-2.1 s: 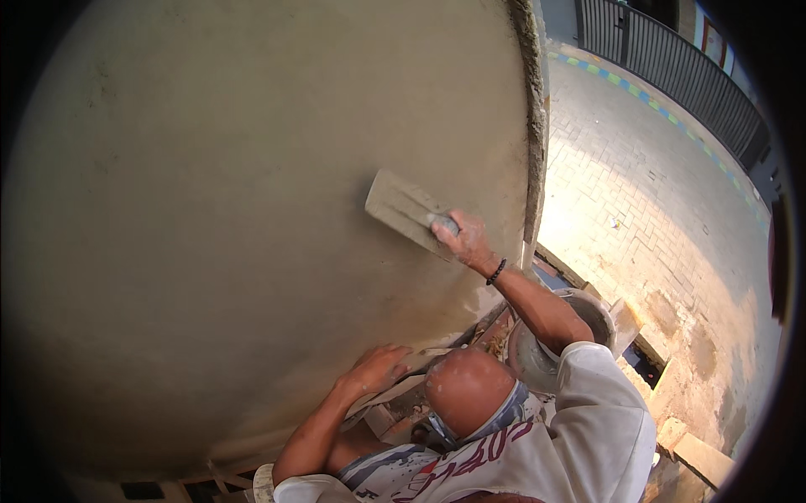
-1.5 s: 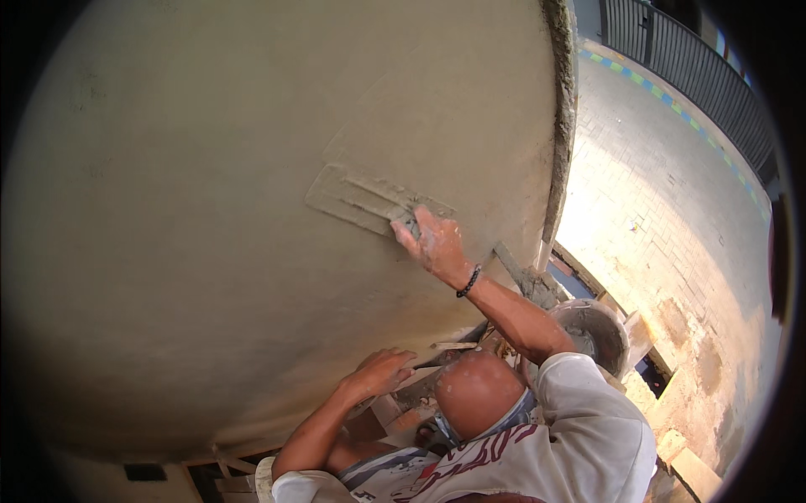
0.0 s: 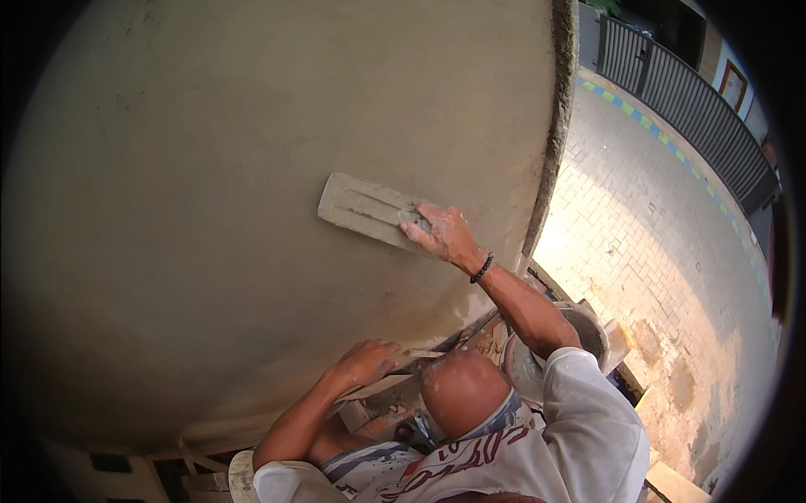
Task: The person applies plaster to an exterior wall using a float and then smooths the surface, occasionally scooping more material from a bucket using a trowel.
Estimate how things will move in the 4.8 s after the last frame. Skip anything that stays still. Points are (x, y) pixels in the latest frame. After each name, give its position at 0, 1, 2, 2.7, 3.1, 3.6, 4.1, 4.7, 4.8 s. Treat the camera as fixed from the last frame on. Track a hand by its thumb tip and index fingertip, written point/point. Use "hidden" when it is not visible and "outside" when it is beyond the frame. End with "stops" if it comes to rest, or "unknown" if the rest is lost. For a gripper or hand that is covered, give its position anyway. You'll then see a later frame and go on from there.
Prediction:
rectangular plastering float: (384, 215) (502, 189) (543, 133) (514, 164) (552, 23) (352, 123) (167, 145) (108, 190) (168, 249)
left hand: (393, 369)/(394, 353) (373, 375)/(375, 358) (372, 380)/(374, 363) (403, 372)/(407, 350) (410, 370)/(413, 350) (413, 367)/(412, 352) (419, 351)/(416, 338) (427, 345)/(424, 333) (424, 345)/(421, 331)
right hand: (412, 218)/(431, 215) (506, 196)/(511, 208) (540, 140)/(544, 154) (519, 165)/(526, 186) (556, 18)/(562, 46) (379, 155)/(410, 143) (199, 146)/(235, 112) (114, 160)/(136, 108) (144, 206)/(157, 161)

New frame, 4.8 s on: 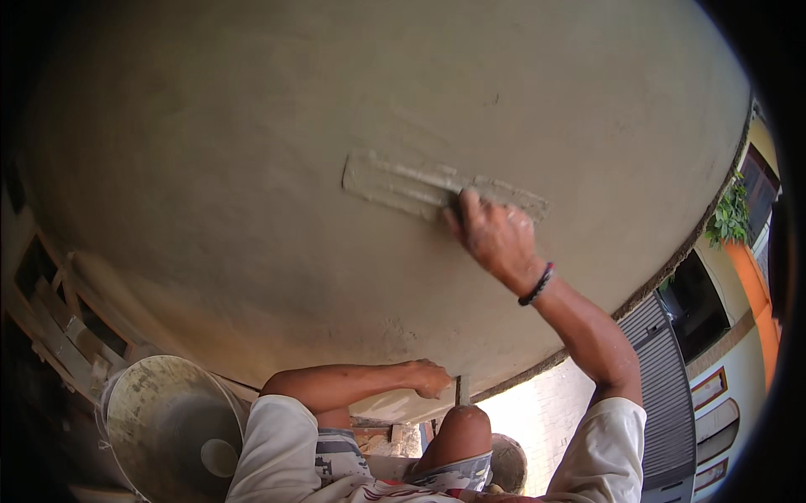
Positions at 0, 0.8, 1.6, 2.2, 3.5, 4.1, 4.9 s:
rectangular plastering float: (443, 192) (367, 124) outside (704, 99) (601, 311) (695, 225) (713, 152)
left hand: (437, 399)/(437, 389) (437, 388)/(439, 383) (444, 389)/(444, 382) (429, 386)/(434, 375) (476, 380)/(484, 371) (463, 383)/(469, 374) (481, 383)/(486, 373)
right hand: (490, 169)/(518, 167) (395, 129)/(418, 111) outside (712, 96)/(707, 117) (606, 314)/(599, 327) (705, 225)/(694, 235) (720, 138)/(714, 156)

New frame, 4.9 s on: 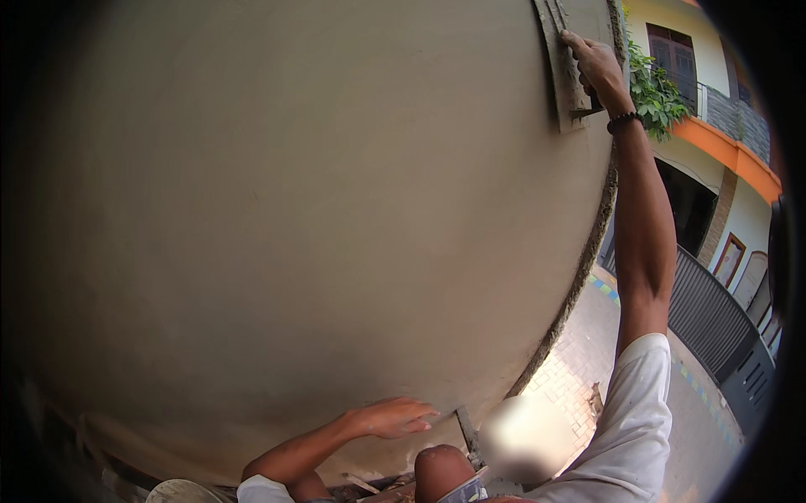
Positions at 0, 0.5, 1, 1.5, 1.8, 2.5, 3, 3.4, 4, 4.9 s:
rectangular plastering float: (567, 57) (558, 99) (407, 349) (558, 231) (402, 372) (428, 357) (471, 368) (471, 404) (522, 405) (482, 427)
wooden-handled trowel: (516, 491) (516, 491) (516, 491) (516, 491) (516, 491) (516, 491) (516, 491) (516, 491) (516, 491) (501, 477)
left hand: (426, 429)/(434, 415) (426, 446)/(432, 432) (419, 464)/(427, 450) (374, 476)/(383, 462) (363, 471)/(369, 457) (359, 472)/(365, 460) (351, 484)/(356, 472) (392, 478)/(399, 474) (510, 409)/(514, 418) (481, 428)/(488, 432)
right hand: (565, 34)/(572, 59) (566, 89)/(576, 113) (418, 360)/(438, 356) (567, 224)/(577, 225) (410, 384)/(426, 387) (423, 372)/(428, 379) (484, 364)/(475, 374) (482, 409)/(474, 409) (523, 405)/(511, 404) (529, 497)/(529, 486)

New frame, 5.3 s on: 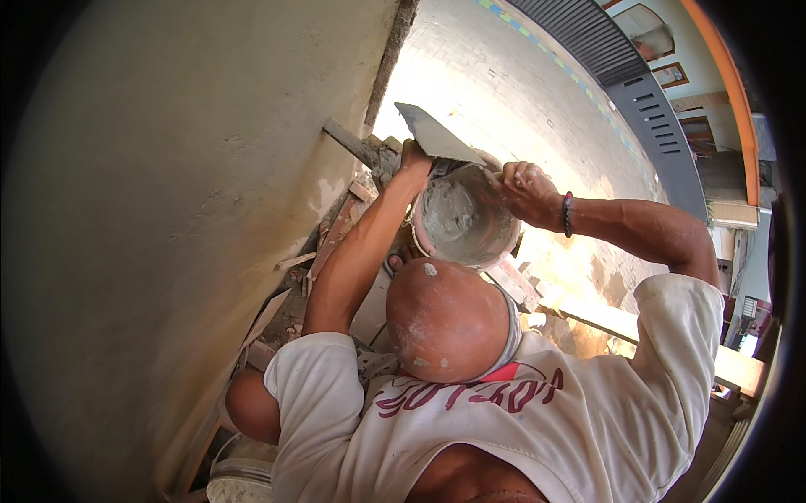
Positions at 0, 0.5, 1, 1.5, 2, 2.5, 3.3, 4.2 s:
wooden-handled trowel: (485, 176) (492, 201) (489, 184) (478, 218) (489, 183) (484, 178) (492, 208) (490, 210)
left hand: (435, 135)/(443, 141) (422, 127)/(433, 133) (426, 136)/(427, 134) (414, 132)/(420, 126) (422, 130)/(431, 126) (409, 132)/(420, 127) (418, 130)/(442, 128) (423, 128)/(451, 130)
right hand: (505, 195)/(497, 179) (514, 233)/(514, 227) (511, 210)/(496, 188) (508, 246)/(502, 238) (502, 209)/(504, 202) (505, 209)/(505, 202) (498, 221)/(501, 214) (498, 232)/(498, 218)

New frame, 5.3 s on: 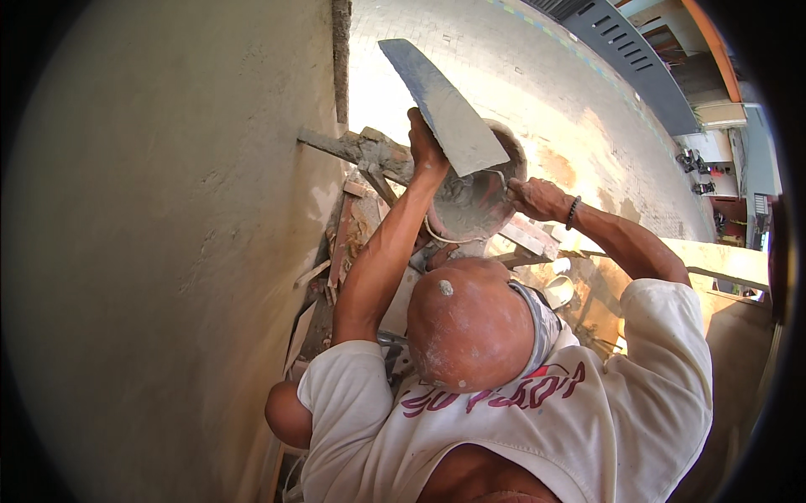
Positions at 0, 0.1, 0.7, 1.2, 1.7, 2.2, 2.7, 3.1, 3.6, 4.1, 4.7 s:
rectangular plastering float: (445, 108) (445, 108) (458, 109) (478, 107) (485, 118) (488, 124) (386, 116) (368, 132) (377, 152) (375, 154) (432, 148)
wooden-handled trowel: (501, 184) (502, 183) (505, 181) (526, 173) (506, 194) (496, 222) (448, 200) (468, 191) (494, 176) (485, 148) (430, 112)
small plaster bucket: (474, 185) (474, 184) (473, 187) (473, 187) (466, 192) (466, 192) (454, 172) (481, 172) stops
left hand: (412, 107)/(438, 111) (416, 107)/(439, 113) (440, 106)/(447, 114) (473, 116)/(462, 116) (487, 127)/(469, 125) (475, 123)/(479, 128) (377, 124)/(392, 121) (360, 128)/(382, 123) (379, 154)/(395, 150) (353, 157)/(375, 146) (408, 122)/(429, 114)
right hand: (517, 203)/(519, 192) (517, 206)/(515, 193) (518, 203)/(518, 193) (534, 183)/(531, 176) (519, 209)/(519, 205) (500, 241)/(500, 236) (484, 220)/(469, 229) (515, 215)/(493, 221) (543, 209)/(520, 211) (544, 188)/(517, 186) (478, 131)/(483, 111)

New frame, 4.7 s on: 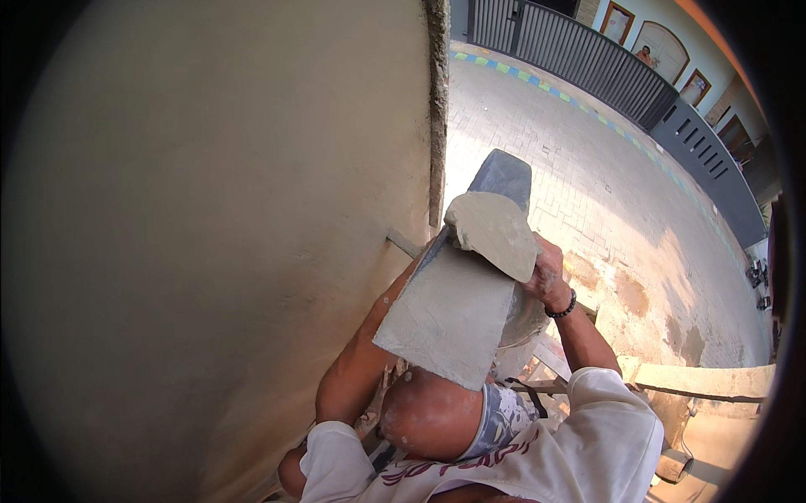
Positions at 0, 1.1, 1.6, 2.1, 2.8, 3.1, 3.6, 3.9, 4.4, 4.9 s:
rectangular plastering float: (463, 274) (471, 232) (438, 237) (427, 225) (274, 123) (422, 191) (331, 103) (336, 175) (431, 139) (435, 174)
wooden-handled trowel: (496, 236) hidden (546, 301) stops
left hand: (448, 253)/(469, 248) (447, 238)/(467, 222) (419, 218)/(440, 213) (385, 285)/(375, 265) (358, 351)/(348, 329) (354, 370)/(346, 350) (353, 360)/(345, 340) (348, 365)/(340, 345) (338, 381)/(330, 363) (335, 371)/(326, 352)
right hand: (509, 264)/(513, 249) (530, 265)/(519, 259) (458, 224)/(424, 231) (447, 216)/(420, 215) (364, 136)/(365, 155) (437, 184)/(422, 196) (356, 110)/(344, 136) (370, 165)/(327, 176) (444, 127)/(427, 142) (454, 166)/(437, 178)

